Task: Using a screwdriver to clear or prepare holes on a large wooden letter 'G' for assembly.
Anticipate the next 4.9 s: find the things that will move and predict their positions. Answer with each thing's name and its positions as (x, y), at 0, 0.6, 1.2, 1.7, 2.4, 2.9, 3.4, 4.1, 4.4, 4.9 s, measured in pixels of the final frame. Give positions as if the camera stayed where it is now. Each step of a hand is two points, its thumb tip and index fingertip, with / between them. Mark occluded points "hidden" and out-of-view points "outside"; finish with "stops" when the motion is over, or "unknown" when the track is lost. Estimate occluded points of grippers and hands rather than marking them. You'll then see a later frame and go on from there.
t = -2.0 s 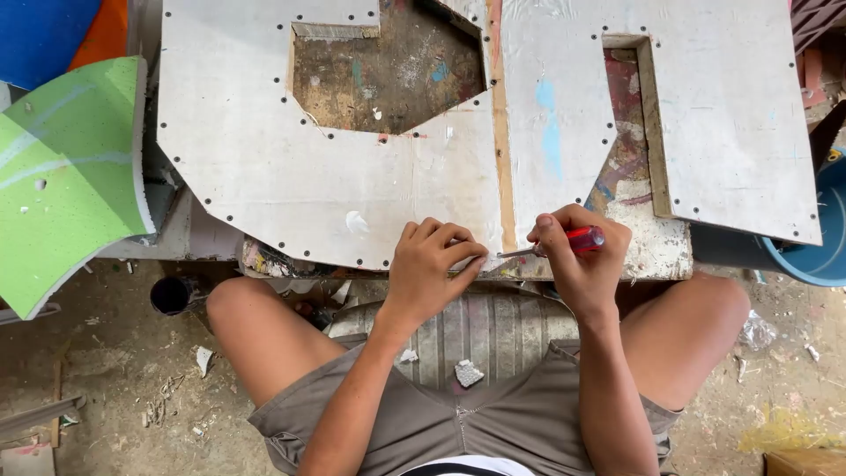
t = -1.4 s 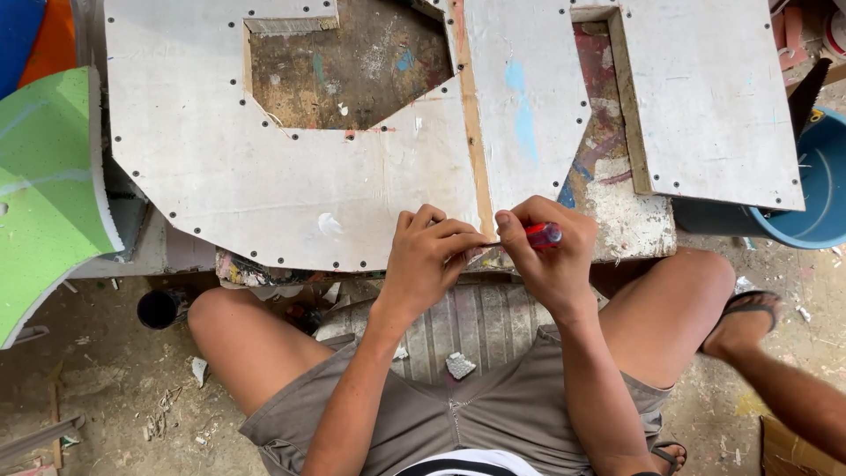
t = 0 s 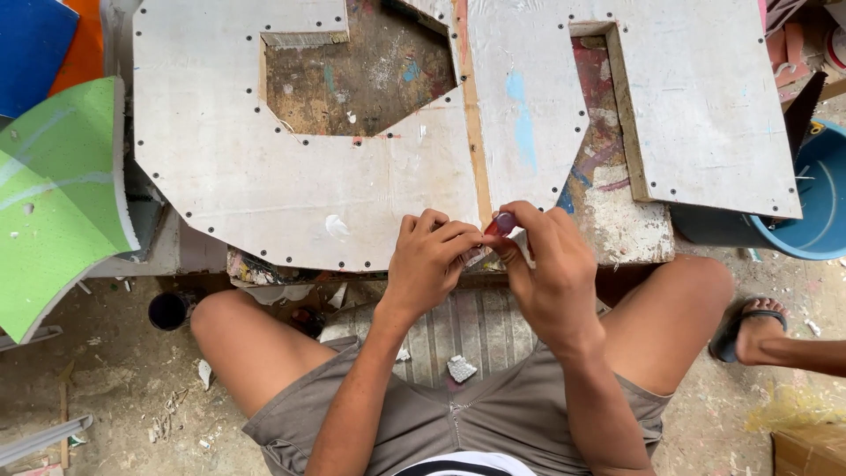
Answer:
red-handled screwdriver: (498, 227) (510, 226) (486, 257) (503, 250) (526, 240) (510, 245) (494, 266) (592, 267) (581, 324) (589, 287)
left hand: (477, 244)/(480, 247) (484, 250)/(487, 245) (480, 251)/(479, 250) (485, 259)/(475, 258) (496, 253)/(490, 250) (499, 258)/(496, 244) (501, 269)/(496, 264) (525, 275)/(493, 231) (516, 277)/(494, 250) (523, 279)/(493, 245)
right hand: (490, 234)/(501, 210) (496, 226)/(519, 222) (499, 239)/(481, 228) (496, 258)/(474, 268) (509, 231)/(521, 221) (492, 233)/(505, 221) (488, 236)/(495, 251) (610, 241)/(605, 245) (631, 277)/(607, 295) (582, 251)/(595, 273)

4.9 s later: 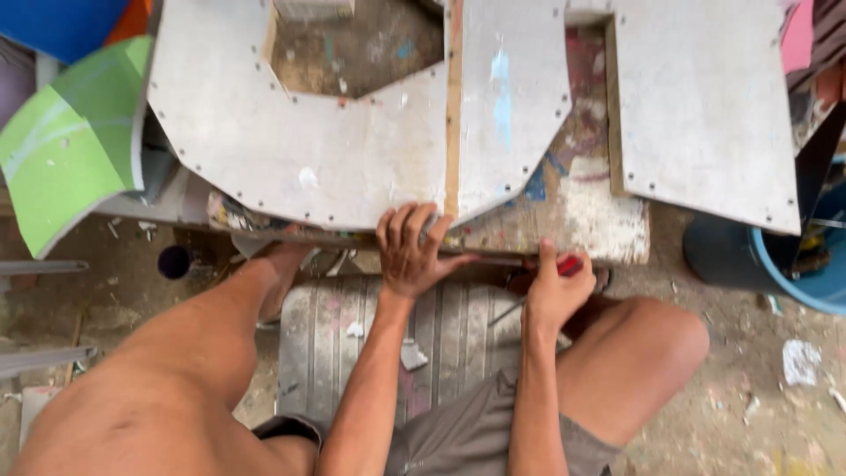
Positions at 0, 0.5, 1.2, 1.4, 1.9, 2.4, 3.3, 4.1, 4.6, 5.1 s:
red-handled screwdriver: (547, 278) (546, 283) (562, 292) (565, 284) (575, 292) (580, 288) (455, 160) (454, 160) (431, 170) (463, 185)
left hand: (478, 258)/(450, 217) (481, 254)/(447, 218) (478, 252)/(447, 221) (484, 253)/(444, 220) (487, 257)/(447, 222) (475, 251)/(453, 220) (431, 195)/(435, 184) (439, 204)/(449, 198) (436, 205)/(441, 201) (441, 209)/(447, 209)
right hand: (545, 240)/(555, 264) (551, 241)/(556, 268) (617, 267)/(599, 285) (615, 257)/(598, 272) (614, 257)/(599, 271) (614, 258)/(596, 281) (483, 142)/(468, 142) (476, 140)/(467, 141) (449, 146)/(446, 146) (503, 171)/(487, 163)

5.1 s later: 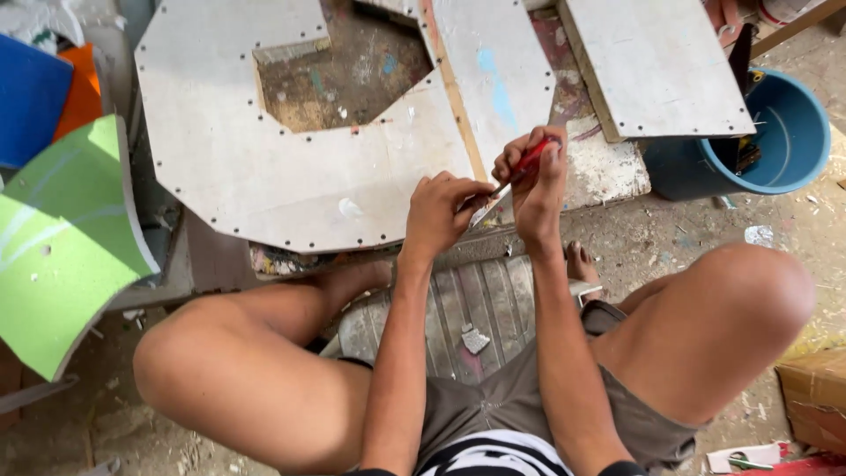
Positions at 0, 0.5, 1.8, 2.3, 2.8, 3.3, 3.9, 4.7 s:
red-handled screwdriver: (520, 169) (521, 186) (499, 178) (514, 175) (494, 181) (503, 183) (513, 186) (508, 177)
left hand: (487, 197)/(493, 196) (488, 203)/(491, 201) (486, 201)/(492, 197) (487, 200)/(494, 196) (494, 202)/(498, 192) (513, 197)/(517, 170) (528, 193)/(513, 168) (516, 199)/(501, 189)
right hand: (561, 147)/(531, 145) (557, 167)/(530, 166) (496, 176)/(507, 176) (505, 188)/(514, 161) (485, 187)/(504, 180) (517, 203)/(518, 188) (564, 196)/(531, 181) (498, 192)/(544, 192)

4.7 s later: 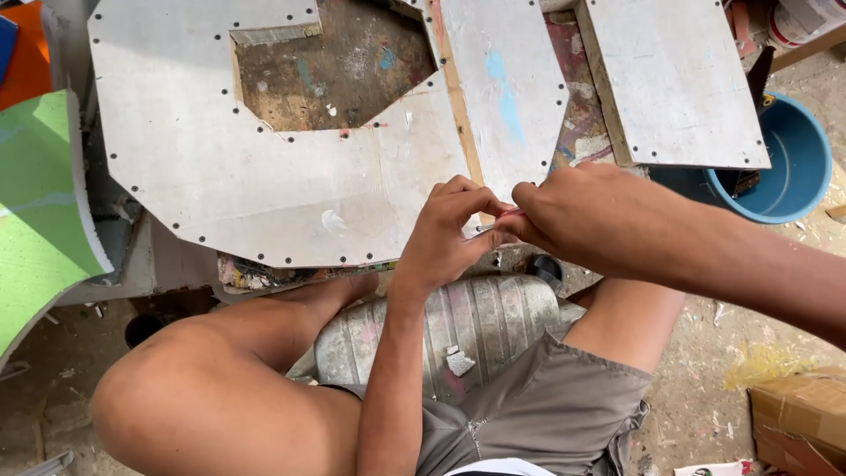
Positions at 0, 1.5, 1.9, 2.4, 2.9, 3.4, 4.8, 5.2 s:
left hand: (517, 235)/(502, 222) (508, 231)/(513, 230) (503, 229)/(520, 214) (502, 234)/(522, 215) (512, 245)/(533, 219) (487, 211)/(501, 226) (509, 216)/(522, 218) (511, 220)/(523, 210)
right hand: (499, 229)/(550, 232) (512, 232)/(508, 230) (504, 228)/(524, 216) (502, 235)/(528, 227) (513, 244)/(521, 238) (469, 199)/(489, 207) (518, 198)/(505, 192) (535, 172)/(513, 212)

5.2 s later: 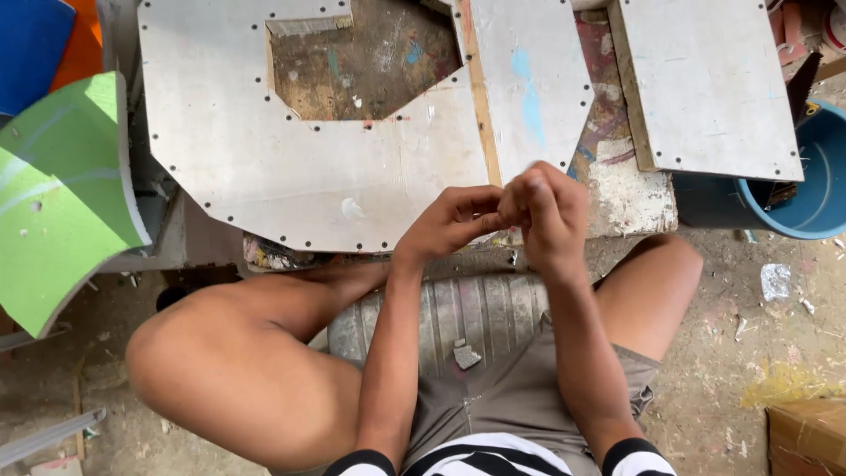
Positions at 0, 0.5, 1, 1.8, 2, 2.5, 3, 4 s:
right hand: (541, 175)/(519, 212) (561, 166)/(521, 192) (580, 188)/(533, 175) (531, 202)/(517, 191) (534, 213)/(520, 192) (509, 190)/(552, 222) (504, 204)/(559, 223) (498, 217)/(548, 227)

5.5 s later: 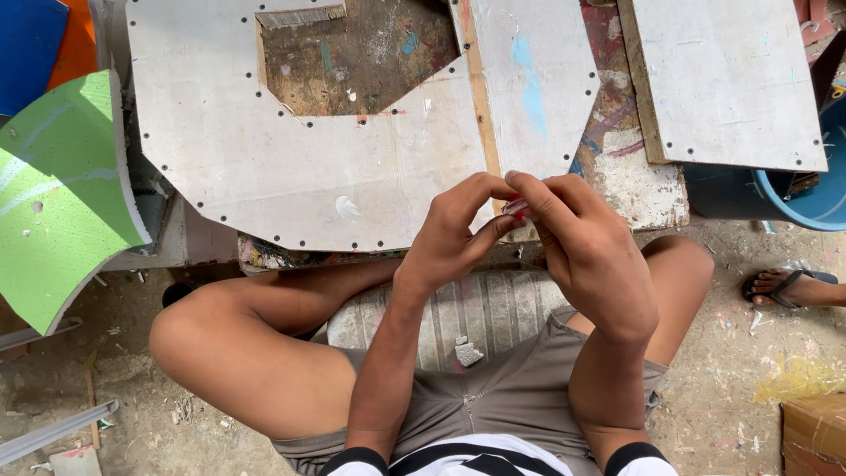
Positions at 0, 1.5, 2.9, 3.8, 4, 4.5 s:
left hand: (519, 216)/(523, 196) (521, 210)/(511, 197) (525, 211)/(515, 197) (526, 211)/(505, 200) (534, 211)/(512, 204) (526, 223)/(500, 205)
right hand: (533, 208)/(509, 174) (524, 205)/(500, 173) (526, 198)/(517, 169) (512, 204)/(525, 163) (502, 201)/(519, 173) (498, 216)/(500, 177)

